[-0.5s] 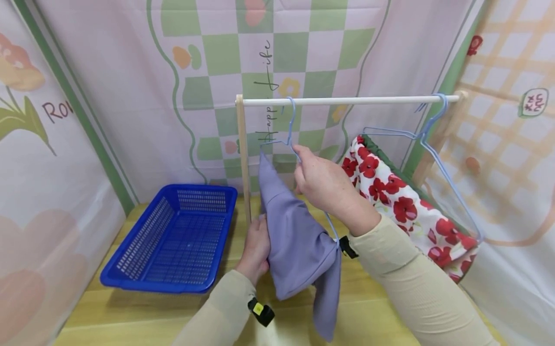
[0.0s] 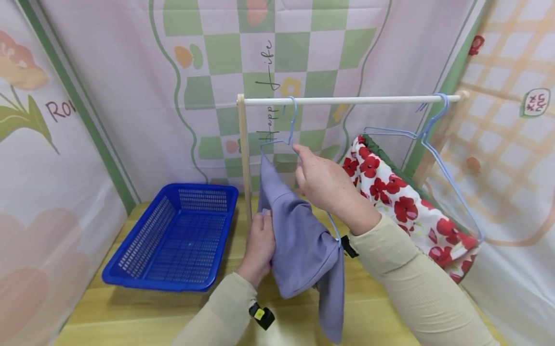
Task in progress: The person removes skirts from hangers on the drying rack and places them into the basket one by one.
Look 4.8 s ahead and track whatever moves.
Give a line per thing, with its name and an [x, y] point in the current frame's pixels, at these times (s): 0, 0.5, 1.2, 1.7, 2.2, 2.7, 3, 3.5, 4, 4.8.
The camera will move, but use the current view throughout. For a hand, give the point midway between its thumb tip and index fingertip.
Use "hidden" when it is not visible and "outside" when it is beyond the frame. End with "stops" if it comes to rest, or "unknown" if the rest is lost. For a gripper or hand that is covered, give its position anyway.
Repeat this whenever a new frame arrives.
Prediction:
lavender skirt: [300, 242] [302, 244] [297, 244] [295, 243] [291, 242] [286, 242] [282, 241] [276, 241] [272, 241] [265, 242]
left hand: [283, 215] [285, 215] [275, 211] [266, 212] [260, 209] [251, 207] [245, 206] [236, 203] [227, 206] [210, 209]

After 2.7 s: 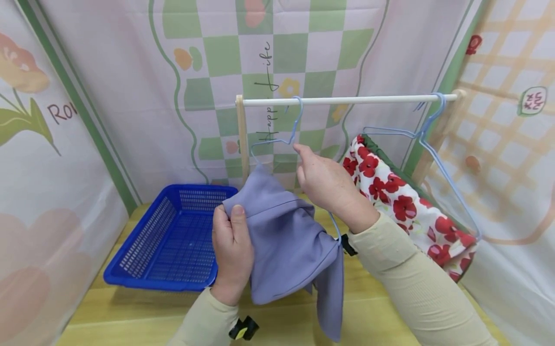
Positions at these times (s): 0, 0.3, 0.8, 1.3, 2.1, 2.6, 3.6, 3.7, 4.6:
lavender skirt: [285, 241] [281, 241] [276, 241] [272, 241] [264, 242] [260, 242] [250, 243] [248, 243] [236, 242]
left hand: [250, 207] [244, 206] [235, 204] [227, 206] [210, 210] [202, 213] [184, 215] [183, 215] [162, 215]

